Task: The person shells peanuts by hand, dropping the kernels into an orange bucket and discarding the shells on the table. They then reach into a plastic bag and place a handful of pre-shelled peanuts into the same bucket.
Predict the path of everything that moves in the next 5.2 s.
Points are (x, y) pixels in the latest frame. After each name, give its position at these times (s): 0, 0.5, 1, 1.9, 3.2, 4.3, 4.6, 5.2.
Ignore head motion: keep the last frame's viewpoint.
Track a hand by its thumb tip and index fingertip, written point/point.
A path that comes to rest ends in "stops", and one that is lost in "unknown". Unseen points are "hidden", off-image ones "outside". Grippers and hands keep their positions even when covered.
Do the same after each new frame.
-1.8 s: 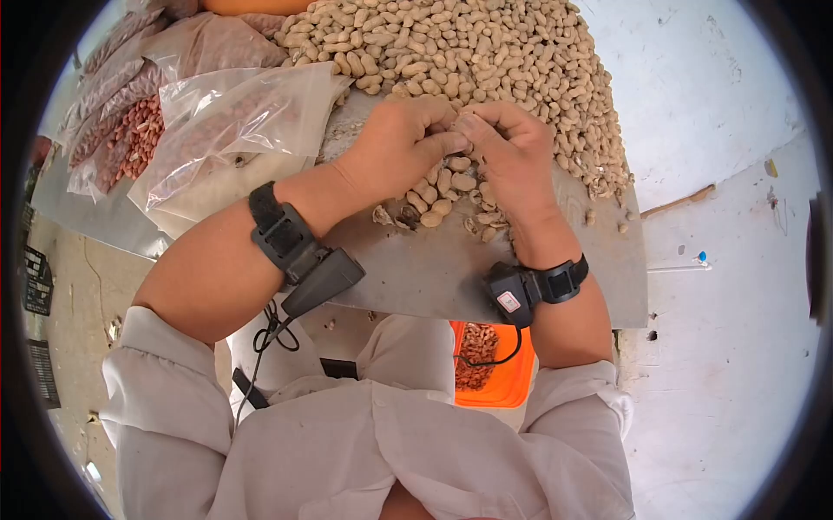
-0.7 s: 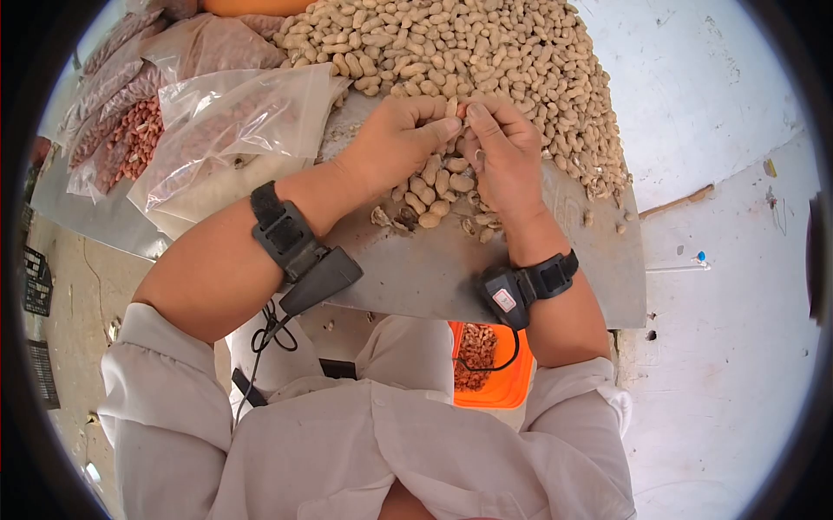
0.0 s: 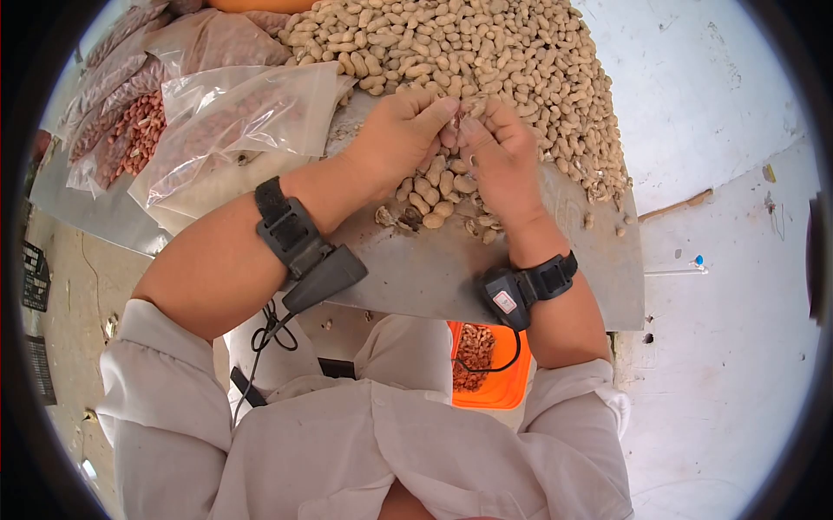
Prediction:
peanut pod: (461, 112) (452, 113) (444, 117) (476, 104) hidden hidden hidden hidden
peanut pod: hidden hidden hidden hidden (442, 161) (465, 120) (463, 125) (465, 116)
left hand: (456, 99)/(455, 126) (438, 89)/(454, 112) (431, 105)/(439, 118) (444, 97)/(473, 133) (442, 101)/(455, 109) (461, 137)/(461, 131) (464, 136)/(460, 128) (459, 116)/(460, 126)
right hand: (462, 125)/(458, 117) (492, 114)/(486, 104) (457, 133)/(454, 113) (491, 111)/(480, 100) (455, 164)/(445, 153) (472, 123)/(469, 117) (471, 122)/(471, 117) (476, 111)/(467, 113)

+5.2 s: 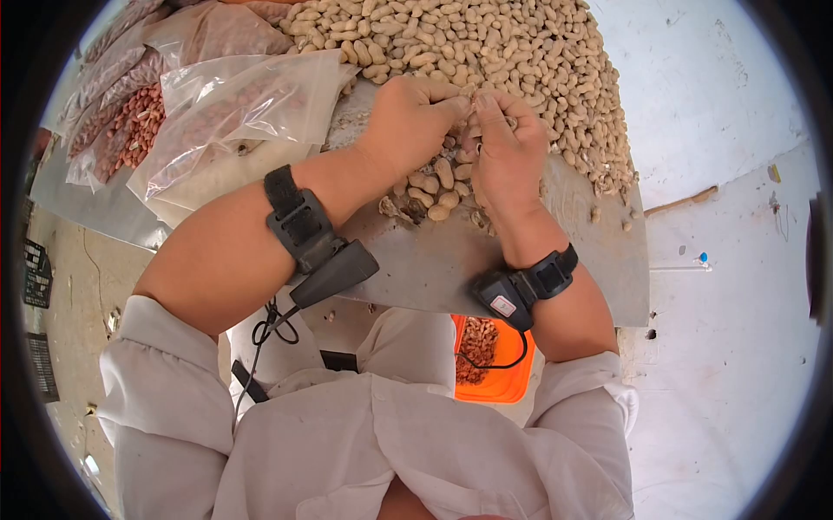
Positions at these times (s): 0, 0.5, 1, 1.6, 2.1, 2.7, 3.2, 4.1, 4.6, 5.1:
peanut pod: hidden hidden hidden hidden (469, 152) (477, 117) (482, 107) (480, 98) (475, 97) (473, 99)
left hand: (465, 105)/(465, 115) (449, 92)/(456, 106) (457, 97)/(448, 114) (464, 102)/(472, 109) (462, 100)/(472, 109) (468, 120)/(469, 114) (482, 127)/(478, 118) (471, 95)/(465, 119) (459, 88)/(465, 104) (456, 93)/(458, 107)
right hand: (483, 99)/(473, 102) (476, 103)/(470, 89) (483, 103)/(483, 87) (494, 115)/(491, 111) (483, 158)/(475, 146) (484, 125)/(486, 113) (486, 108)/(478, 102) (502, 98)/(485, 86) (503, 97)/(485, 83) (479, 106)/(473, 87)

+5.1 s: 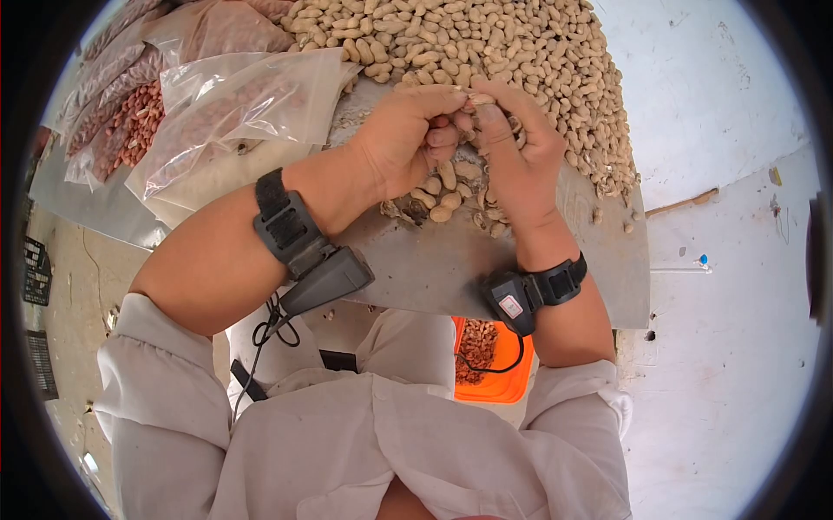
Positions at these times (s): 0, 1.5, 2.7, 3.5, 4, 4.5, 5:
peanut pod: (478, 100) (482, 110) (489, 100) (490, 99) (476, 112) (483, 106) (499, 104)
handful of empty peanut shells: hidden (506, 139) (527, 122) (529, 114) (501, 125) (506, 127) (518, 125)
left hand: (461, 93)/(463, 108) (462, 85)/(472, 99) (459, 79)/(464, 103) (467, 92)/(479, 111) (481, 94)/(488, 106) (480, 95)/(490, 92) (489, 94)/(505, 85)
right hand: (483, 107)/(478, 88) (504, 102)/(497, 100) (492, 108)/(507, 95) (496, 104)/(509, 96) (466, 126)/(468, 112) (485, 114)/(487, 100) (505, 111)/(502, 95)

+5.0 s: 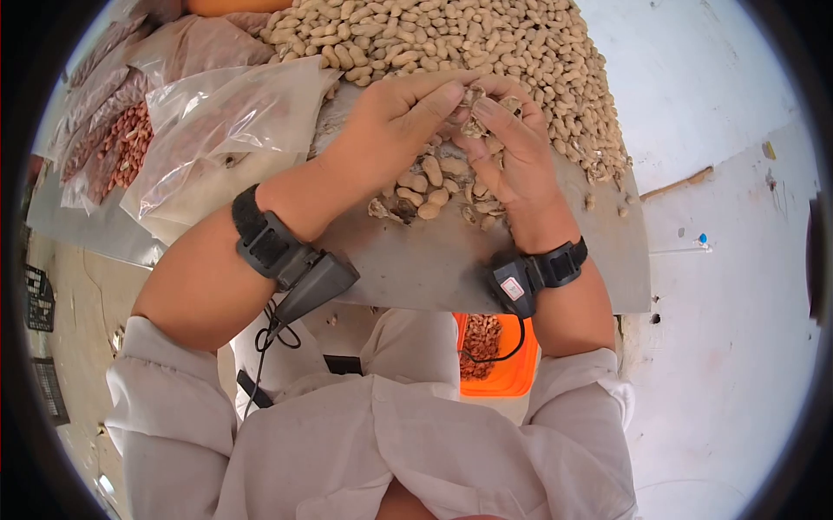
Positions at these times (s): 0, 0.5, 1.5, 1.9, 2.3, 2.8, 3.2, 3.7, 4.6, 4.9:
handful of empty peanut shells: (495, 117) (512, 134) (581, 366) hidden hidden hidden hidden hidden hidden hidden
pile of broken peanut shells: (485, 205) (485, 205) (485, 205) (485, 205) (485, 205) (501, 190) (509, 205) (608, 252) hidden hidden
peanut shell fragment: hidden hidden hidden hidden hidden hidden hidden hidden (602, 279) (596, 246)
left hand: (461, 89)/(479, 78) (458, 96)/(464, 79) (428, 70)/(439, 84) (434, 74)/(441, 90) (430, 69)/(441, 85) (436, 71)/(443, 85) (436, 72)/(442, 84) (431, 69)/(441, 84) (436, 77)/(445, 93) (425, 71)/(431, 90)
right hand: (480, 103)/(477, 88) (515, 94)/(513, 85) (576, 368)/(574, 357) (551, 368)/(554, 360) (522, 260)/(544, 213) (484, 204)/(502, 175) (507, 203)/(507, 187) (607, 252)/(605, 247) (618, 333)/(621, 329) (589, 257)/(599, 236)

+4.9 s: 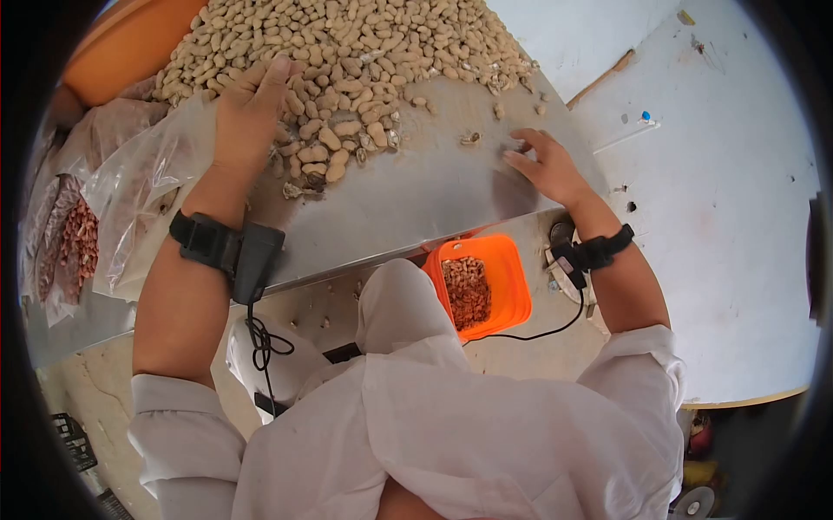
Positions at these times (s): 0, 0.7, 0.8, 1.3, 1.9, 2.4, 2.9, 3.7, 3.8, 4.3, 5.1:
peanut shell fragment: (519, 146) (552, 245) hidden hidden hidden hidden hidden hidden hidden hidden hidden
peanut pod: hidden hidden hidden hidden hidden (337, 113) (340, 124) (339, 76) (339, 76) (341, 69) (335, 73)
left hand: (282, 61)/(298, 73) (283, 58)/(299, 70) (281, 59)/(300, 68) (286, 62)/(301, 70) (301, 70)/(312, 79) (312, 80)/(317, 82) (316, 79)/(319, 82) (328, 81)/(334, 82) (327, 83)/(333, 85) (326, 86)/(332, 75) (325, 75)/(329, 71)
right hand: (513, 156)/(516, 135) (548, 248)/(549, 243) (548, 265)/(547, 256) (432, 143)/(423, 128) (384, 106)/(380, 98) (351, 105)/(350, 94) (350, 124)/(350, 111) (345, 83)/(333, 73) (344, 80)/(332, 72) (350, 65)/(337, 56) (346, 76)/(341, 65)

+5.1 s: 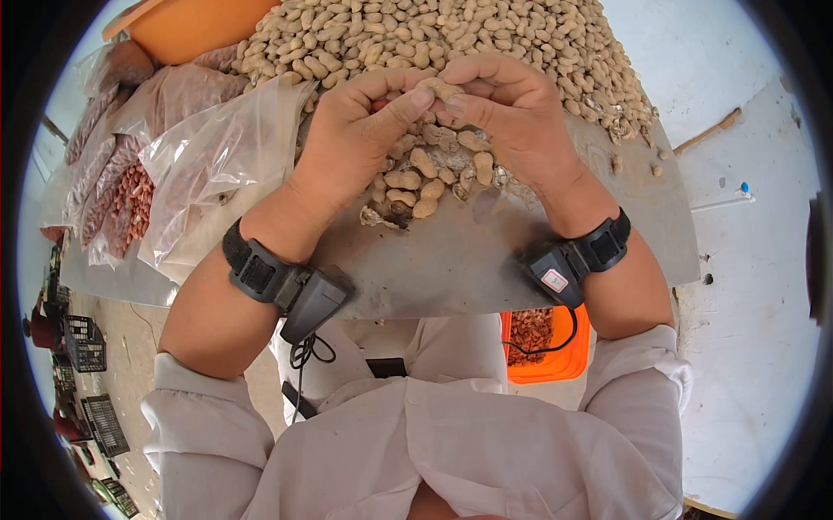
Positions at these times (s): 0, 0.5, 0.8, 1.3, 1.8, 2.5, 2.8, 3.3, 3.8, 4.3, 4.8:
peanut pod: (441, 91) (435, 92) (432, 93) (432, 93) (430, 94) (432, 93) (437, 100) (438, 106) stops
left hand: (427, 91)/(434, 85) (423, 87)/(436, 80) (424, 90)/(437, 88) (424, 88)/(436, 90) (427, 87)/(440, 98) (432, 97)/(445, 87) (438, 103)/(454, 89) (446, 110)/(457, 98) (444, 109)/(455, 104) (444, 109)/(452, 105) (441, 110)/(446, 115)
right hand: (455, 99)/(449, 82) (448, 105)/(447, 85) (446, 108)/(445, 88) (446, 108)/(445, 89) (445, 112)/(444, 92) (460, 92)/(443, 62) (460, 98)/(435, 67) (458, 98)/(429, 75) (449, 100)/(422, 84) (447, 98)/(421, 81) (425, 122)/(412, 88)

